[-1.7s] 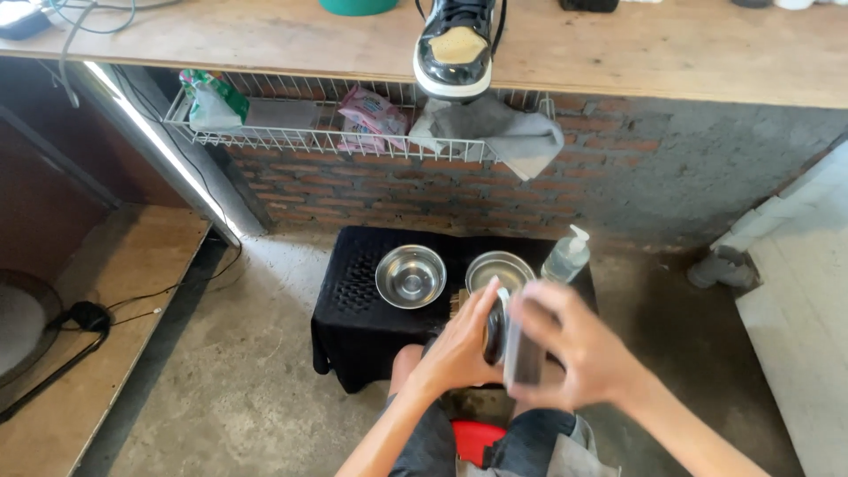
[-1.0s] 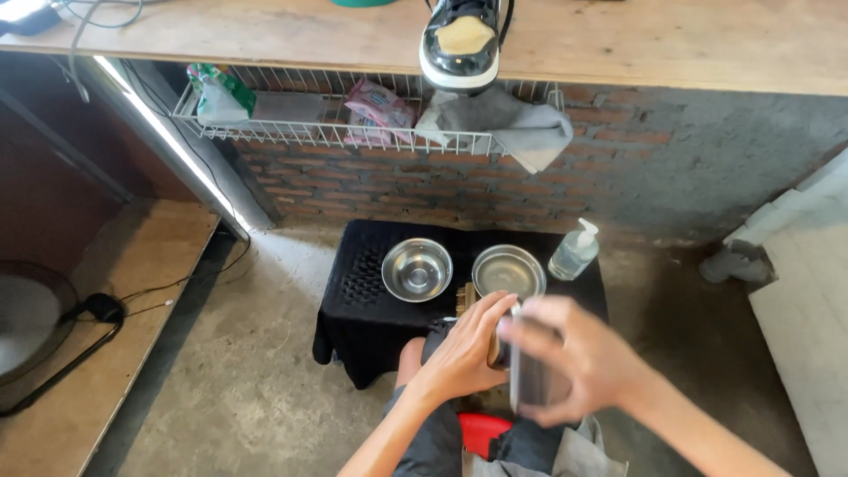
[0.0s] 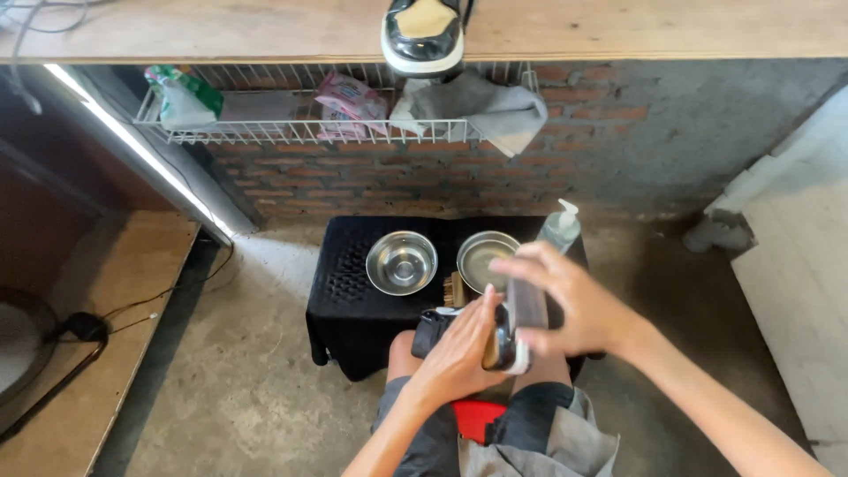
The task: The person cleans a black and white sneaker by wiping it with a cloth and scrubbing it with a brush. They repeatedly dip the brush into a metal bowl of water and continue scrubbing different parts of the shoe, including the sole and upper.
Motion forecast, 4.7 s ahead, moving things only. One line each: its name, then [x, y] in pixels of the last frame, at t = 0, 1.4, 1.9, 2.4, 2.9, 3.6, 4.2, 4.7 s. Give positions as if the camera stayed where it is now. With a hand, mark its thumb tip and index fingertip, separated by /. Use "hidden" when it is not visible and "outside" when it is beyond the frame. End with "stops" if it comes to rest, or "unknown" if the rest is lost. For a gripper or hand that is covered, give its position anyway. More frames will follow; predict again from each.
black, white and gold sneaker: [493, 339] [470, 319] [475, 306] [460, 292] [468, 293] [475, 292] [471, 291] [464, 277]
dark rectangular shoe brush: [527, 299] [534, 301] [532, 316] [505, 368] [497, 364] [506, 369] [501, 345] [499, 394]
left hand: [513, 369]/[493, 291] [487, 367]/[516, 344] [473, 260]/[462, 228] [458, 236]/[446, 210] [477, 250]/[463, 216] [483, 251]/[461, 218] [479, 237]/[458, 209] [469, 226]/[449, 200]
right hand: [520, 342]/[493, 269] [505, 307]/[501, 314] [497, 329]/[522, 297] [487, 403]/[496, 338] [489, 395]/[468, 340] [502, 401]/[469, 343] [495, 379]/[479, 315] [509, 407]/[462, 375]

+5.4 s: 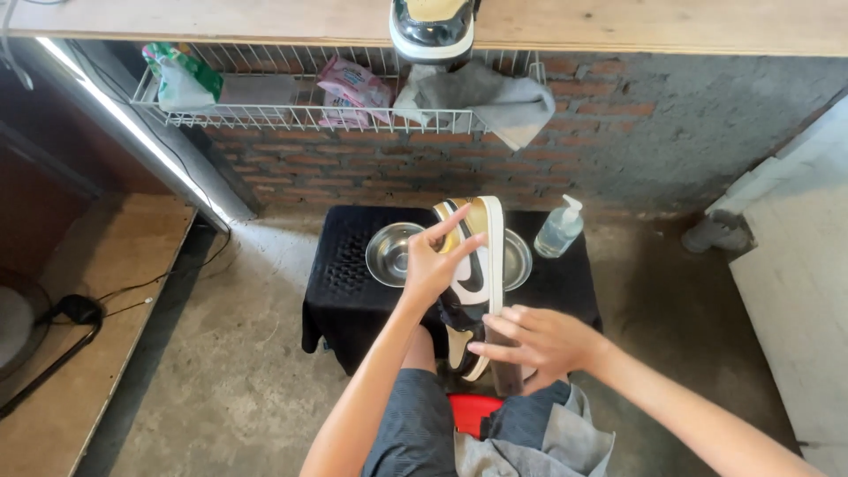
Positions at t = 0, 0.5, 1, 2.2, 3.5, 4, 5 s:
black, white and gold sneaker: [473, 286] [482, 303] [484, 301] [468, 265] [466, 255] [467, 257] [492, 317]
dark rectangular shoe brush: [505, 360] [523, 278] [526, 265] [493, 359] [497, 362] [499, 350] [540, 258]
left hand: [483, 242]/[464, 208] [498, 256]/[488, 221] [492, 241]/[487, 215] [469, 196]/[467, 178] [452, 176]/[449, 164] [450, 186]/[443, 167] [496, 261]/[490, 222]
right hand: [508, 382]/[475, 322] [514, 330]/[492, 259] [502, 292]/[503, 243] [486, 346]/[481, 324] [499, 384]/[473, 348] [496, 387]/[480, 329] [512, 307]/[515, 231]

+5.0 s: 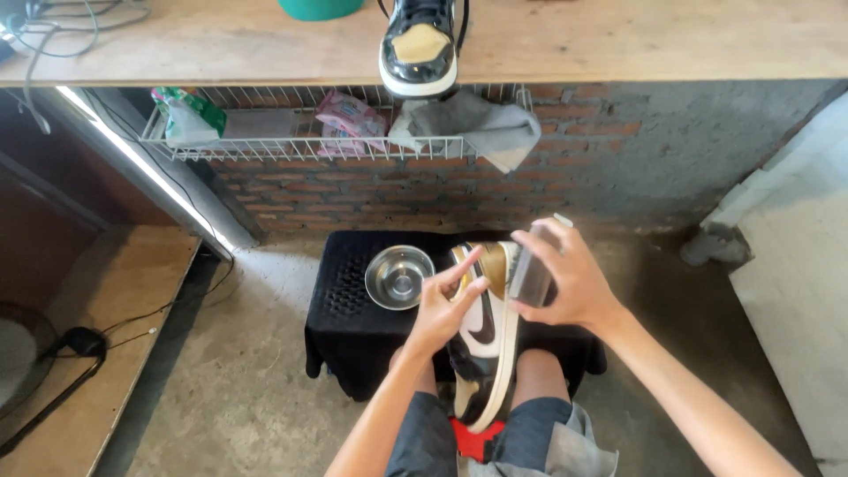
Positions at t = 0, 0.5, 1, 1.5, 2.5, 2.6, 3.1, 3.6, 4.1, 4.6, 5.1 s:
black, white and gold sneaker: [486, 331] [494, 341] [491, 306] [477, 294] [477, 293] [479, 301] [480, 305] [480, 303] [480, 300] [471, 303] [470, 306]
dark rectangular shoe brush: [531, 273] [554, 255] [539, 264] [499, 336] [520, 315] [519, 333] [544, 278] [503, 348] [502, 355] [518, 306] [497, 343]
left hand: [487, 276]/[480, 240] [498, 301]/[486, 251] [503, 288]/[499, 256] [487, 265]/[468, 232] [492, 294]/[470, 255] [496, 300]/[474, 261] [489, 311]/[467, 269] [482, 297]/[463, 261] [479, 279]/[458, 249] [472, 266]/[447, 242] [468, 273]/[447, 254]
right hand: [506, 321]/[505, 248] [532, 263]/[549, 234] [509, 272]/[545, 237] [498, 366]/[482, 319] [504, 358]/[495, 288] [509, 360]/[494, 300] [521, 321]/[525, 247] [495, 388]/[475, 326] [503, 355]/[475, 348] [500, 347]/[486, 300] [485, 375]/[474, 317]

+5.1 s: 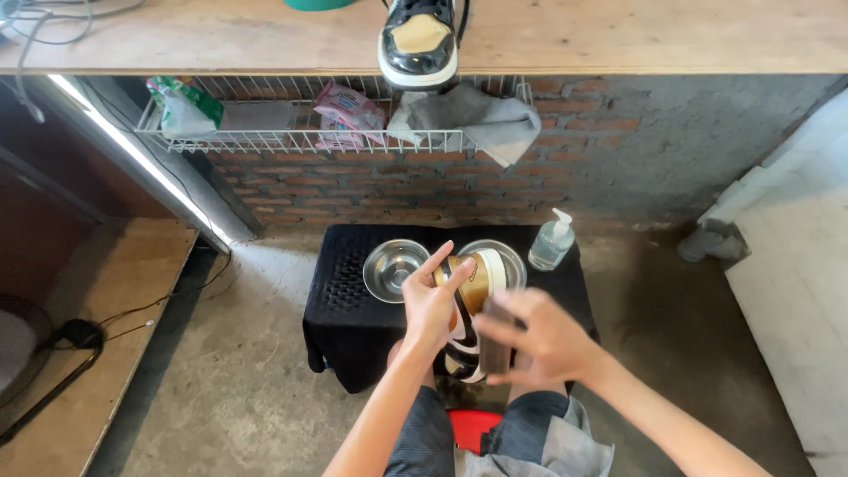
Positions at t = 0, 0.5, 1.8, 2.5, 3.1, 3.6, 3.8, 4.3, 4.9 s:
black, white and gold sneaker: [469, 302] [469, 294] [467, 295] [479, 296] [478, 308] [475, 310] [477, 305] [470, 287] [459, 267]
dark rectangular shoe brush: [496, 339] [506, 313] [504, 318] [533, 259] [524, 269] [523, 276] [524, 284] [528, 304] [498, 380]
left hand: [467, 269]/[446, 250] [470, 269]/[446, 244] [462, 251]/[441, 232] [486, 296]/[464, 252] [481, 309]/[459, 262] [477, 320]/[449, 264] [490, 345]/[478, 291] [478, 310]/[458, 270] [473, 305]/[454, 269]
right hand: [483, 371]/[473, 313] [506, 344]/[489, 307] [503, 355]/[485, 307] [516, 319]/[506, 231] [504, 330]/[493, 239] [523, 256]/[504, 256] [518, 273]/[494, 282] [496, 309]/[515, 281] [477, 419]/[484, 354]

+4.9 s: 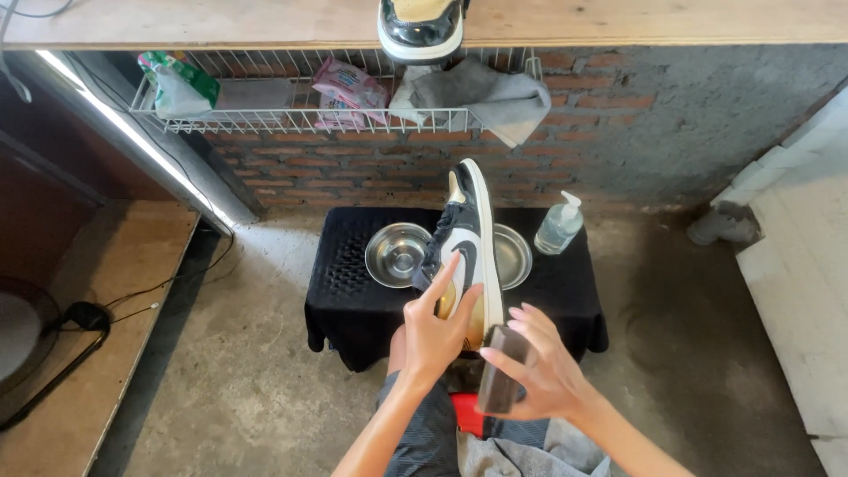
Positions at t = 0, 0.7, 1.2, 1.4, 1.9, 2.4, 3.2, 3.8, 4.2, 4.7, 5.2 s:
black, white and gold sneaker: [464, 254] [470, 261] [471, 274] [468, 261] [477, 291] [470, 266] [473, 297] [487, 319] [472, 321] [457, 303] [458, 291]
dark rectangular shoe brush: [502, 371] [502, 369] [517, 289] [497, 364] [524, 264] [503, 342] [521, 286] [546, 209] [520, 239] [497, 329] [495, 333]
left hand: [478, 294]/[458, 257] [472, 312]/[460, 280] [469, 315]/[460, 288] [465, 315]/[458, 286] [473, 331]/[469, 303] [466, 316]/[460, 286] [469, 335]/[467, 309] [481, 362]/[484, 341] [464, 358]/[465, 335] [455, 340]/[456, 321] [459, 332]/[457, 310]
right hand: [480, 409]/[489, 344] [489, 410]/[483, 318] [487, 341]/[490, 257] [480, 399]/[474, 313] [495, 315]/[504, 233] [483, 384]/[483, 293] [502, 324]/[499, 247] [520, 247]/[515, 177] [502, 271]/[497, 197] [484, 365]/[476, 289] [474, 373]/[484, 287]

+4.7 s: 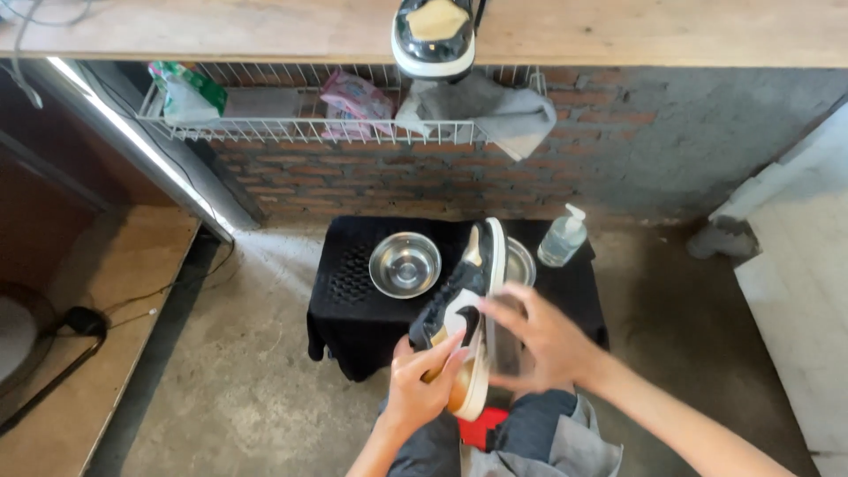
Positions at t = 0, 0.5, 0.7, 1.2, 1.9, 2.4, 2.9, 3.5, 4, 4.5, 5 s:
black, white and gold sneaker: [464, 313] [465, 301] [464, 298] [470, 292] [470, 283] [465, 271] [461, 274] [455, 272] [458, 274] [477, 300] [498, 297]
dark rectangular shoe brush: [504, 339] [502, 343] [499, 371] [507, 340] [514, 319] [494, 385] [503, 365] [486, 398] [507, 342] [536, 292] [555, 315]
left hand: [462, 350]/[463, 331] [466, 342]/[464, 319] [466, 340]/[464, 319] [469, 333]/[465, 311] [469, 324]/[465, 301] [466, 316]/[462, 290] [465, 319]/[455, 289] [466, 318]/[442, 279] [468, 324]/[451, 284] [476, 342]/[459, 305] [491, 368]/[427, 302]
right hand: [491, 375]/[483, 298] [480, 383]/[490, 297] [479, 409]/[481, 323] [484, 381]/[491, 297] [489, 365]/[497, 285] [481, 417]/[472, 338] [487, 406]/[469, 329] [474, 432]/[459, 353] [487, 389]/[483, 304] [533, 292]/[532, 256] [521, 315]/[539, 282]

